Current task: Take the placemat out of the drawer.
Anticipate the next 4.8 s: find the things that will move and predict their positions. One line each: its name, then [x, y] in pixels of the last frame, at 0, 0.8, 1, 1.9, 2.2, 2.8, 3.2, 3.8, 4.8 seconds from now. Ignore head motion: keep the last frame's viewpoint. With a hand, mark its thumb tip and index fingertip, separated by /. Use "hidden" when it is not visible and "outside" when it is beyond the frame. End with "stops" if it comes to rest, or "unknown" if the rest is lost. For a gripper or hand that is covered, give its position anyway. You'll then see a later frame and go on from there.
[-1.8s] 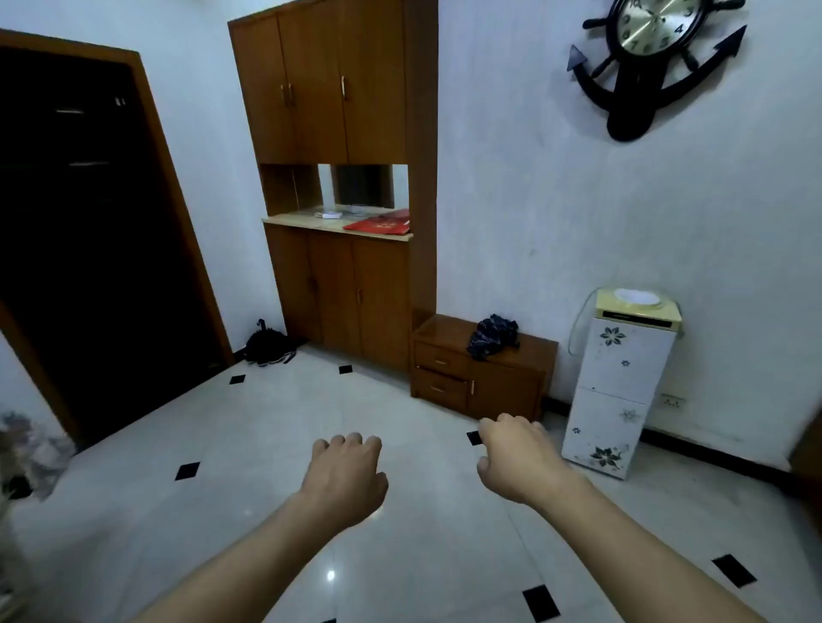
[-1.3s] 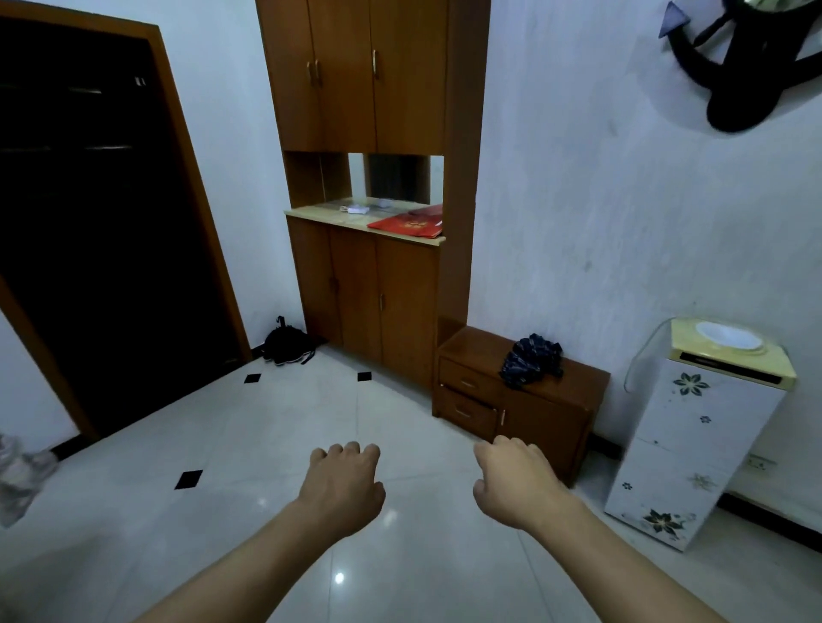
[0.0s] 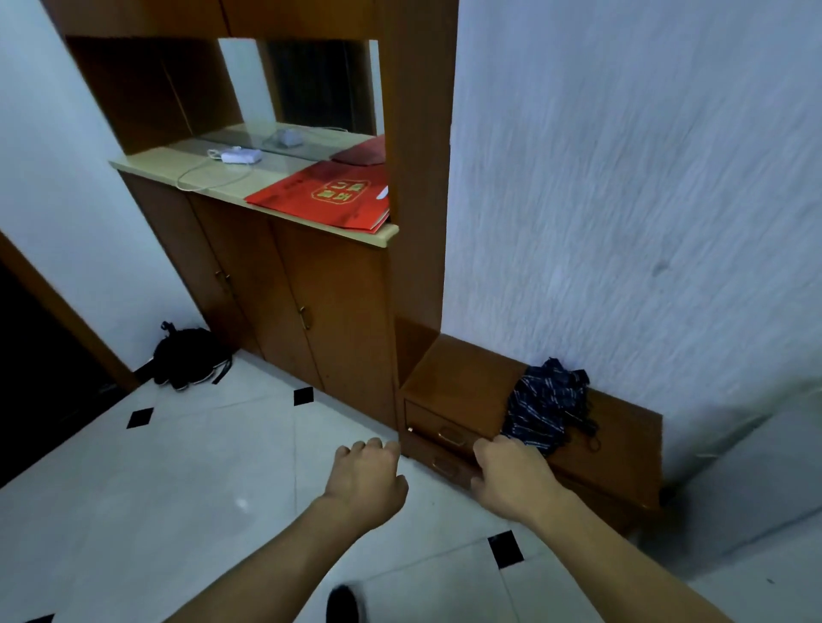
wooden drawer: [447, 435] [447, 435] [447, 435] [445, 445] [432, 469] [433, 444] stops
left hand: [399, 470]/[390, 457] [431, 414]/[431, 410] [438, 430]/[437, 424] [428, 462]/[432, 462] [414, 487]/[419, 490] [416, 441]/[411, 436] [416, 437]/[410, 443] [411, 447]/[411, 451] [392, 438]/[393, 439]
right hand: [474, 473]/[479, 460] [456, 423]/[464, 424] [457, 439]/[463, 442] [445, 478]/[441, 471] [426, 514]/[425, 500] [460, 446]/[466, 449] [449, 449]/[472, 469] [456, 462]/[464, 477] [449, 467]/[453, 476]

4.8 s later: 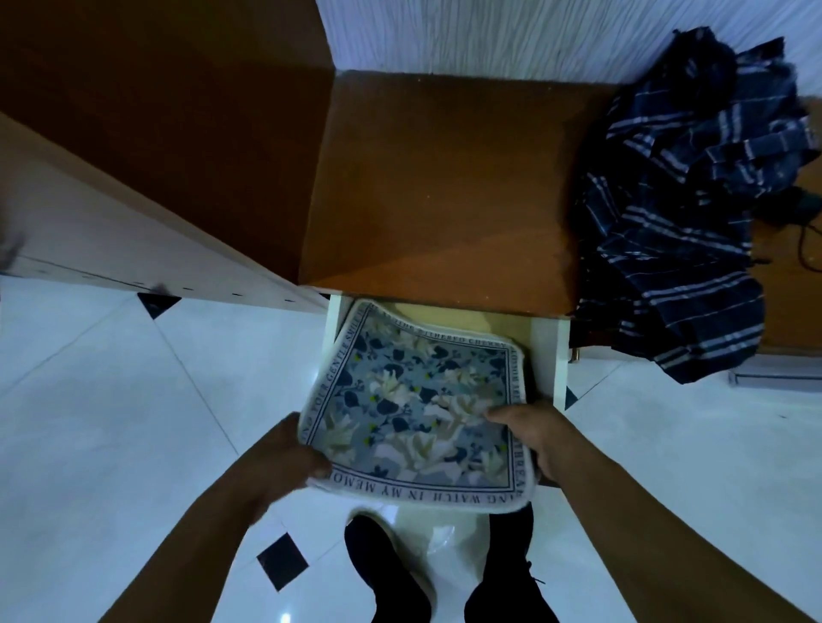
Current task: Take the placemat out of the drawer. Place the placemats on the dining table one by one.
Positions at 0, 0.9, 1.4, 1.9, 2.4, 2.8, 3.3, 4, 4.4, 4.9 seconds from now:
blue floral placemat: [417, 409] [440, 423] [457, 504] hidden hidden hidden hidden hidden hidden hidden
stack of placemats with white 'Beautiful' floral mat: [417, 421] [440, 438] [455, 518] hidden hidden hidden hidden hidden hidden hidden
left hand: [326, 478]/[332, 434] [356, 423]/[335, 438] [326, 519]/[314, 520] unknown
right hand: [479, 416]/[491, 423] [521, 434]/[529, 440] [582, 526]/[587, 532] unknown

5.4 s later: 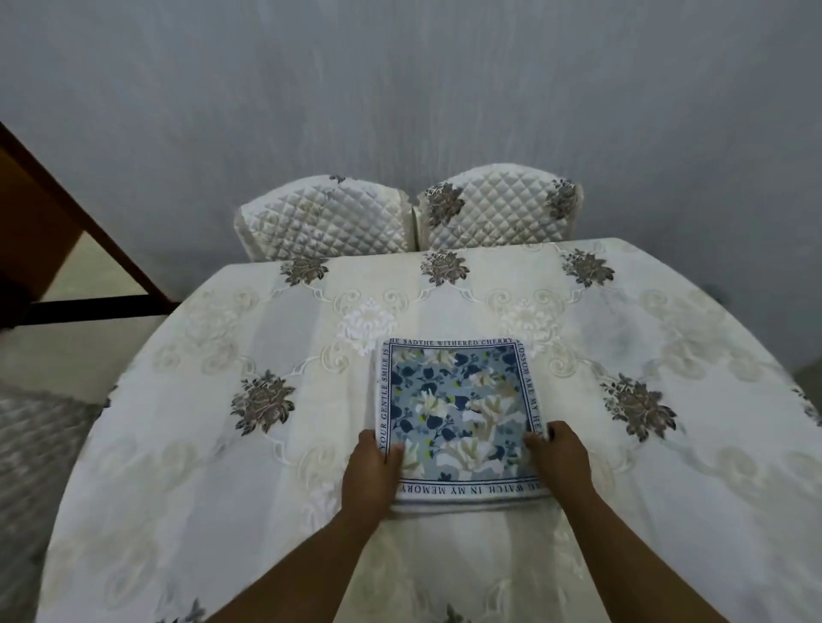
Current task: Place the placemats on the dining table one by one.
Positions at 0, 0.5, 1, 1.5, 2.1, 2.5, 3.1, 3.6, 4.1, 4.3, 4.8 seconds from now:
blue floral placemat: [457, 416] [456, 415] [425, 414] [139, 503] outside outside outside outside outside [42, 400] [153, 416]
left hand: [401, 439]/[385, 443] [394, 446]/[378, 439] [338, 424]/[341, 434] outside outside outside outside outside outside [68, 318]/[67, 322] [171, 352]/[165, 354]
right hand: [524, 435]/[539, 438] [525, 429]/[539, 438] [507, 397]/[514, 414] [263, 436]/[275, 459] outside outside outside outside outside [5, 517]/outside [125, 505]/[106, 513]

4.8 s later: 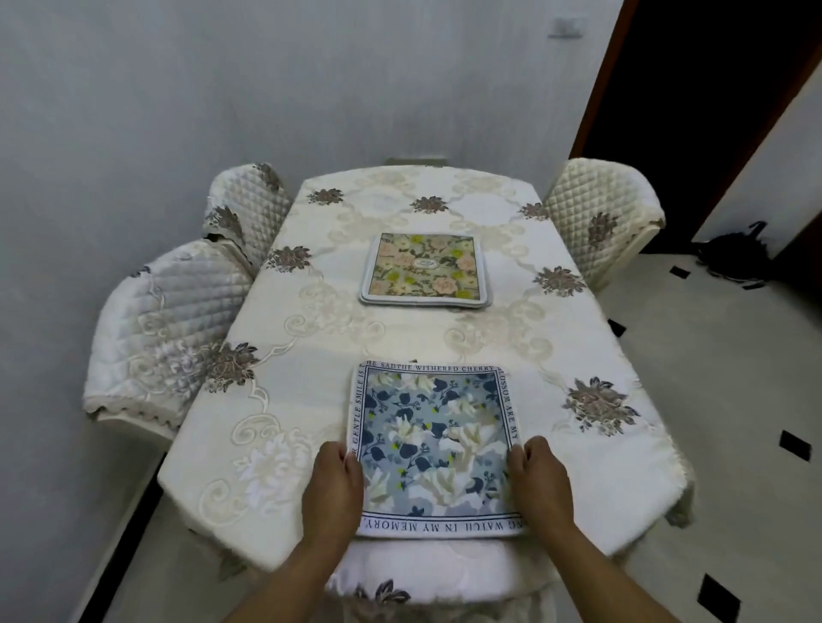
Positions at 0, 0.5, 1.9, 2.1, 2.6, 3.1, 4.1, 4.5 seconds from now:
blue floral placemat: [433, 446] [432, 447] [427, 458] [427, 462] [432, 458] [436, 449] [439, 435] [439, 435]
left hand: [348, 453]/[347, 464] [365, 482]/[345, 463] [409, 387]/[401, 359] [410, 382]/[401, 355] [379, 395]/[363, 369] [360, 498]/[354, 474] outside outside
right hand: [519, 447]/[527, 467] [501, 470]/[508, 467] [416, 388]/[419, 360] [419, 382]/[420, 353] [488, 404]/[496, 372] [521, 484]/[519, 478] outside outside

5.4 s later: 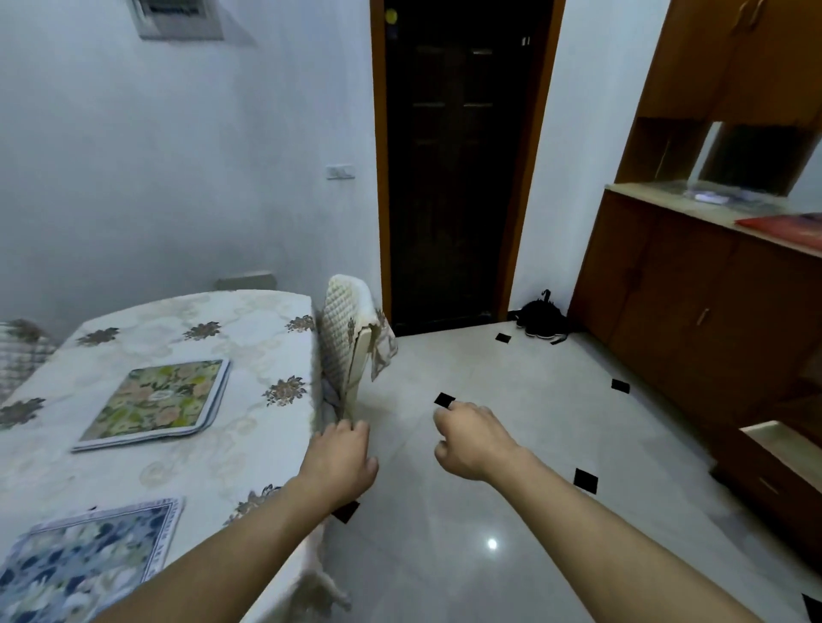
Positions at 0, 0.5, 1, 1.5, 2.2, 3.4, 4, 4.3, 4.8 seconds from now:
green and pink floral placemat: [157, 399] [157, 399] [157, 399] [157, 399] [165, 399] [233, 326] [274, 327] [273, 336] [273, 342]
left hand: [371, 454]/[358, 442] [339, 369]/[323, 359] [304, 342]/[286, 343] [215, 360]/[196, 366] [181, 414]/[170, 429] [240, 324]/[243, 327] [290, 329]/[295, 335] [274, 343]/[276, 349] [234, 342]/[234, 352]
right hand: [447, 438]/[451, 432] [389, 334]/[393, 333] [335, 292]/[335, 289] [265, 297]/[266, 293] [207, 356]/[205, 354] [253, 294]/[259, 293] [285, 294]/[290, 293] [286, 303]/[290, 302] [271, 309]/[277, 305]

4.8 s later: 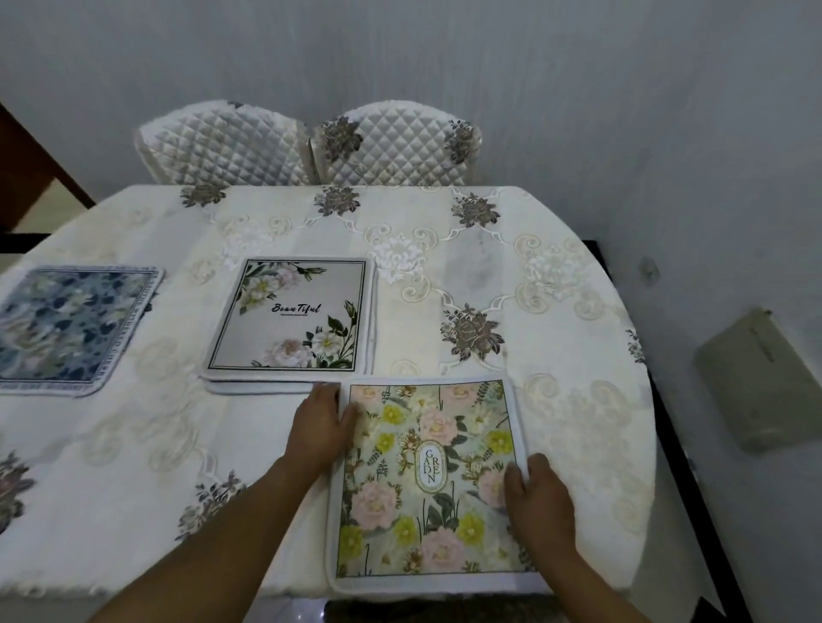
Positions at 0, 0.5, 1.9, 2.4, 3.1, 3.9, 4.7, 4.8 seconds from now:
green and pink floral placemat: [430, 475] [428, 469] [415, 457] [414, 455] [414, 454] [414, 458] [426, 490] [426, 490]
left hand: [356, 401]/[344, 406] [343, 358]/[335, 363] [376, 407]/[367, 372] [389, 520]/[377, 479] [373, 452]/[344, 410] [376, 510]/[346, 460] [387, 545]/[363, 507] [428, 577]/[397, 534]
right hand: [512, 465]/[525, 482] [512, 453]/[520, 471] [454, 391]/[461, 359] [397, 520]/[402, 479] [468, 437]/[482, 403] [477, 501]/[497, 462] [557, 532]/[561, 502] [610, 565]/[610, 534]

